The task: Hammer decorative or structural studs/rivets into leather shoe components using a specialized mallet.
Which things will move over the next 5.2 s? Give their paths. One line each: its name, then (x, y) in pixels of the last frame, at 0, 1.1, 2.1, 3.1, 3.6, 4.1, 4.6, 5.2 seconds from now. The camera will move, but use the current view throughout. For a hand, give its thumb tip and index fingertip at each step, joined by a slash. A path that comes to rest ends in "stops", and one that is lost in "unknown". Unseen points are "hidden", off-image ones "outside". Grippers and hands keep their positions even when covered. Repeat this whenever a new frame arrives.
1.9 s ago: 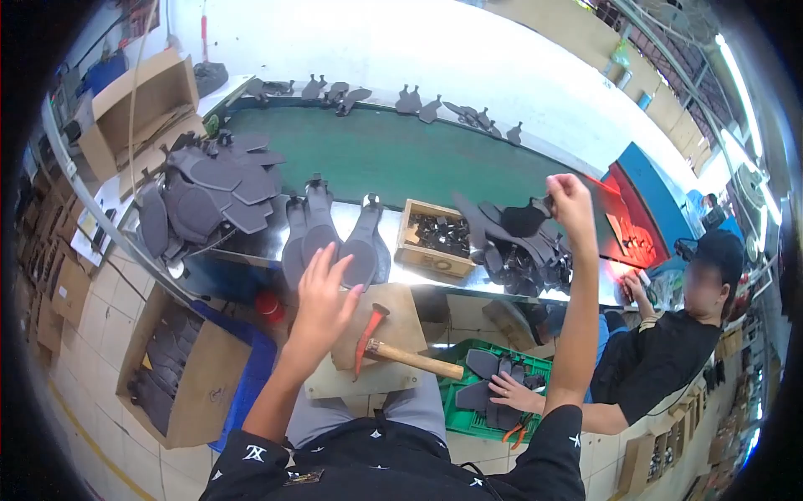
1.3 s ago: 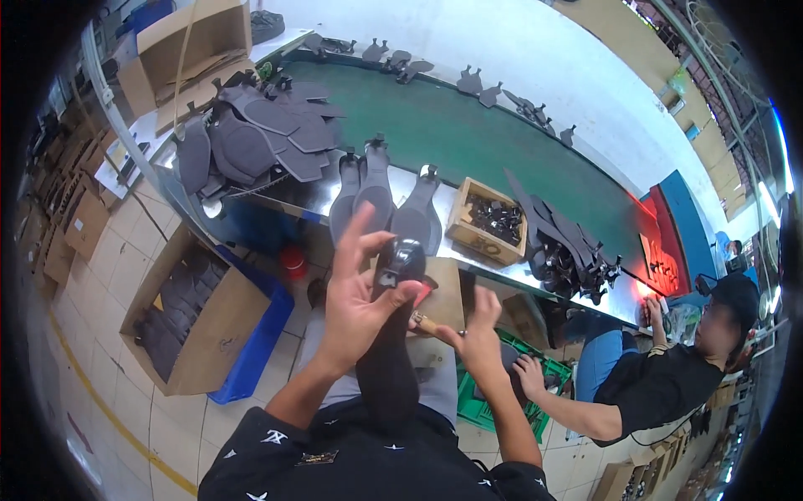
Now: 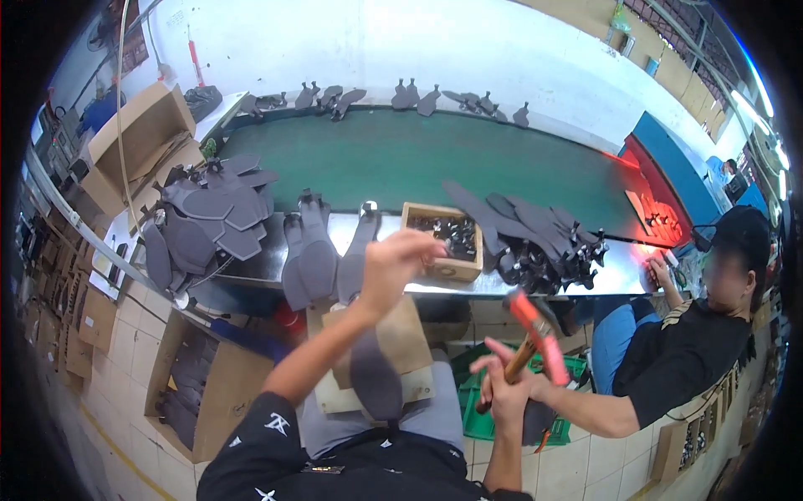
red-headed hammer with wooden handle: (523, 353) (444, 337) (350, 325) (438, 361) (426, 340) (384, 356) stops
dark grey heeled shoe sole: (373, 363) (371, 368) (378, 383) (385, 382) (389, 376) (391, 474) (412, 436) (347, 258)
small black heel tip stud: (442, 248) (399, 352) hidden (377, 321) (373, 329) (390, 425) hidden hidden
left hand: (433, 254)/(438, 244) (384, 352)/(384, 327) (365, 331)/(364, 313) (378, 340)/(354, 286) (373, 346)/(372, 330) (386, 448)/(388, 449) (408, 417)/(441, 414) (333, 244)/(315, 221)
right hand: (493, 359)/(486, 341) (404, 363)/(408, 352) (377, 342)/(363, 318) (417, 390)/(415, 368) (424, 375)/(423, 354) (390, 419)/(373, 408) (446, 396)/(458, 391) (505, 232)/(511, 233)

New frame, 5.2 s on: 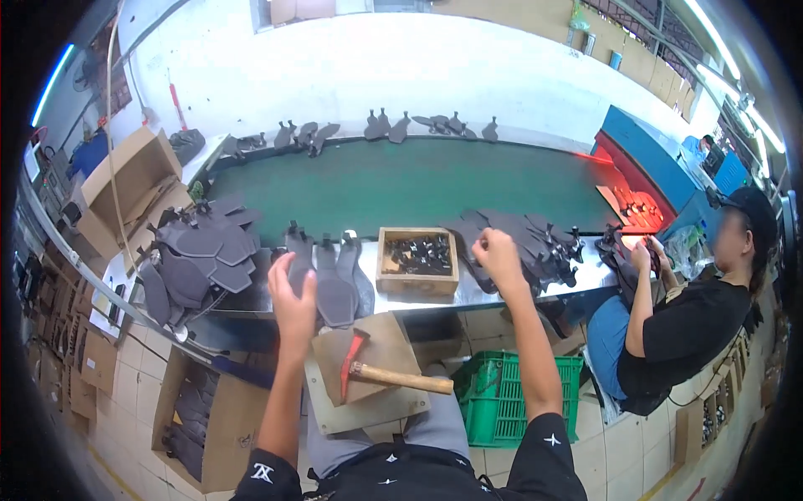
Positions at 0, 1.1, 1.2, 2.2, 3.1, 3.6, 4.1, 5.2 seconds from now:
red-headed hammer with wooden handle: (373, 373) (483, 401) (491, 411) (519, 386) (484, 353) (472, 326) (395, 317) (397, 311)
dark grey heeled shoe sole: (469, 240) (370, 372) (369, 378) (364, 360) (364, 360) (363, 378) (383, 391) (385, 392)
small black heel tip stud: hidden hidden hidden (408, 245) (394, 381) (403, 357) (373, 336) (372, 332)
left hand: (313, 273)/(295, 254) (355, 350)/(319, 314) (355, 350)/(312, 315) (407, 248)/(403, 246) (387, 393)/(378, 388) (378, 323)/(369, 315) (378, 345)/(371, 332) (373, 342)/(366, 331)
right hand: (477, 243)/(483, 243) (485, 422)/(490, 413) (494, 430)/(500, 423) (496, 381)/(499, 359) (404, 392)/(405, 378) (415, 356)/(411, 349) (384, 333)/(380, 327) (382, 339)/(388, 320)

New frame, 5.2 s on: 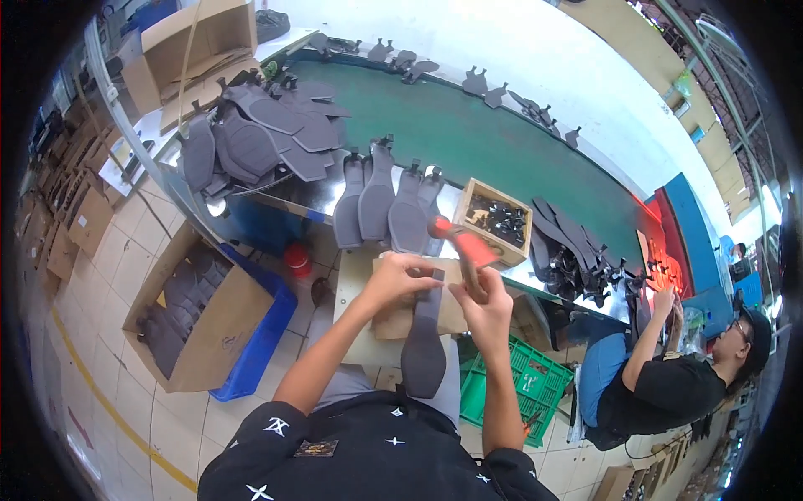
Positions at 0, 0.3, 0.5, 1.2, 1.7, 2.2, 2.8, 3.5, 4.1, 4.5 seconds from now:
red-headed hammer with wooden handle: (469, 263) (466, 298) (466, 292) (501, 295) (420, 320) (429, 323) stops
dark grey heeled shoe sole: (424, 338) (422, 341) (423, 343) (425, 340) (420, 420) (431, 439) (439, 422) (389, 200) hidden hidden
dark grey heeled shoe sole: hidden hidden hidden hidden hidden hidden hidden (594, 252) (450, 301) (410, 200)
small black heel tip stud: (438, 274) (437, 276) (437, 278) (435, 283) (443, 326) (453, 395) (459, 370) hidden hidden hidden
left hand: (436, 284)/(431, 270) (427, 284)/(428, 274) (430, 287)/(430, 275) (426, 294)/(429, 278) (439, 384)/(432, 387) (446, 409)/(457, 427) (447, 372)/(462, 378) (388, 193)/(374, 170) (476, 264)/(472, 241) (415, 196)/(396, 161)
right hand: (458, 285)/(469, 268) (466, 335)/(480, 301) (469, 329)/(482, 296) (492, 326)/(502, 303) (432, 355)/(427, 332) (485, 382)/(439, 400) (487, 366)/(441, 372) (610, 259)/(617, 260) (542, 237)/(548, 215) (604, 264)/(614, 263)

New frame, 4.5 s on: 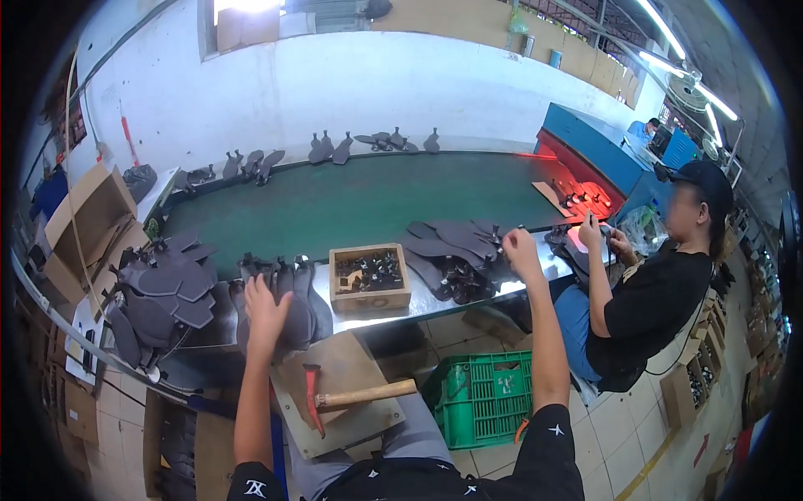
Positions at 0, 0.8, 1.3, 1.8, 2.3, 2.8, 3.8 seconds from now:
red-headed hammer with wooden handle: (339, 400) (339, 400) (431, 395) (506, 414) (489, 387) (427, 372) (335, 338)
dark grey heeled shoe sole: (284, 301) (270, 329) stops
dark grey heeled shoe sole: (477, 244) (321, 322) (332, 406) (329, 398) (329, 398) (329, 398) (346, 413)
small black heel tip stud: hidden hidden hidden hidden (365, 266) (360, 395) (323, 352)
left hand: (288, 294)/(258, 273) (352, 331)/(306, 277) (335, 371)/(296, 334) (340, 276)/(334, 275) (362, 271)/(355, 253) (360, 403)/(328, 363) (327, 358)/(312, 333)
right hand: (496, 242)/(508, 233) (356, 288)/(336, 295) (465, 415)/(461, 403) (488, 416)/(488, 414) (462, 390)/(438, 378) (370, 398)/(364, 376) (336, 350)/(330, 342)

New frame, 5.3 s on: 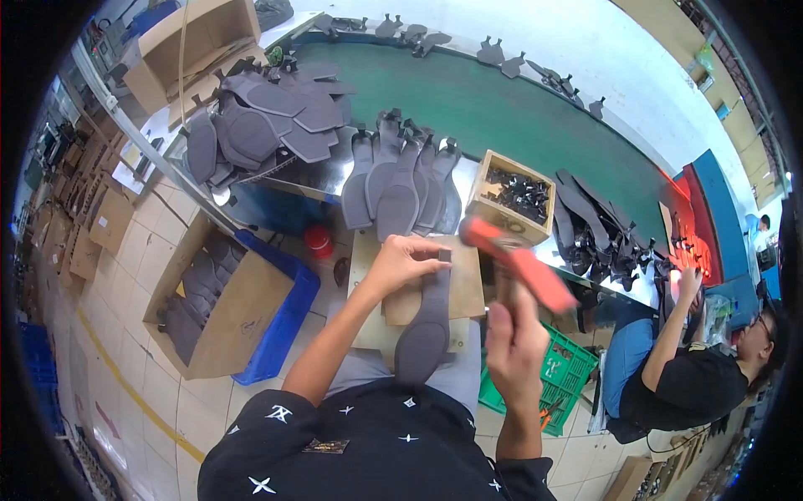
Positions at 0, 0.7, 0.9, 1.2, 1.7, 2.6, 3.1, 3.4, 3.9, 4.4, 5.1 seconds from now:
red-headed hammer with wooden handle: (508, 276) (511, 271) (438, 288) (439, 301) (439, 301) (439, 301) (439, 301) (437, 298) (549, 409) (541, 381) (547, 303)
dark grey heeled shoe sole: (427, 326) (434, 333) (429, 409) (425, 444) (433, 481) (429, 366) (434, 246) (434, 184) stops
dark grey heeled shoe sole: hidden hidden hidden hidden hidden hidden (610, 251) (456, 298) (448, 311) (454, 279) (454, 279)
small black heel tip stud: (444, 257) (439, 290) (445, 347) (461, 398) (474, 434) hidden hidden hidden hidden hidden hidden
left hand: (446, 268)/(447, 253) (434, 307)/(427, 301) (440, 370)/(436, 369) (448, 419)/(458, 421) (448, 456)/(452, 452) (449, 355)/(452, 336) (512, 255)/(514, 186) (415, 270)/(385, 209) (448, 266)/(445, 230) (499, 193)/(495, 186) (475, 332)/(482, 316)
right hand: (491, 311)/(498, 290) (499, 296)/(506, 272) (455, 309)/(457, 275) (459, 409)/(451, 384) (477, 451)/(462, 422) (574, 319)/(572, 312) (568, 225)/(557, 226) (448, 304)/(492, 262) (523, 405)/(527, 397) (530, 378)/(525, 374) (494, 324)/(496, 314)

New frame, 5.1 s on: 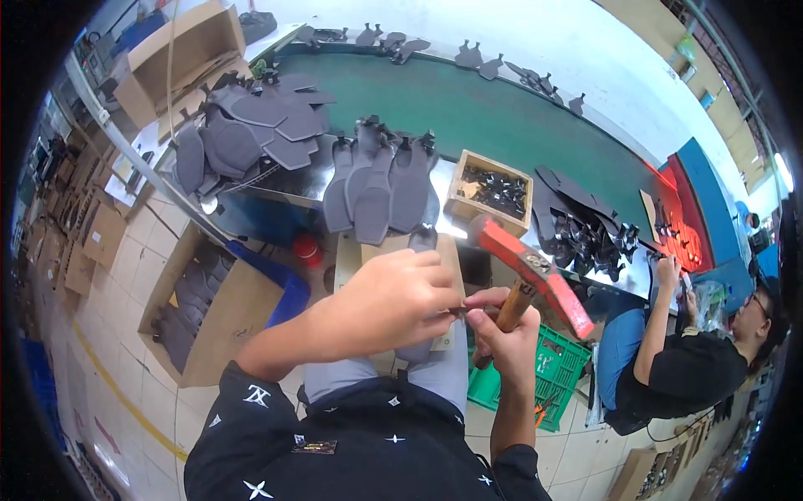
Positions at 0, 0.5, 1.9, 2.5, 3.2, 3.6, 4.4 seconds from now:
red-headed hammer with wooden handle: (522, 291) (499, 252) (469, 279) (520, 296) (493, 261) (406, 290) (406, 290)
dark grey heeled shoe sole: (420, 250) (410, 292) (418, 323) (415, 323) (418, 331) (396, 407) (403, 421)
small black heel tip stud: (459, 308) (452, 266) (424, 262) (419, 266) (423, 288) (434, 365) (452, 377)
left hand: (448, 320)/(453, 304) (431, 230)/(427, 212) (426, 274)/(426, 261) (421, 294)/(406, 228) (415, 300)/(415, 286) (424, 386)/(432, 389) (435, 403)/(437, 409)
right hand: (467, 313)/(470, 304) (459, 277)/(459, 269) (461, 306)/(465, 282) (495, 325)/(504, 291) (481, 286)/(483, 271) (431, 365)/(418, 337) (444, 332)/(443, 300)

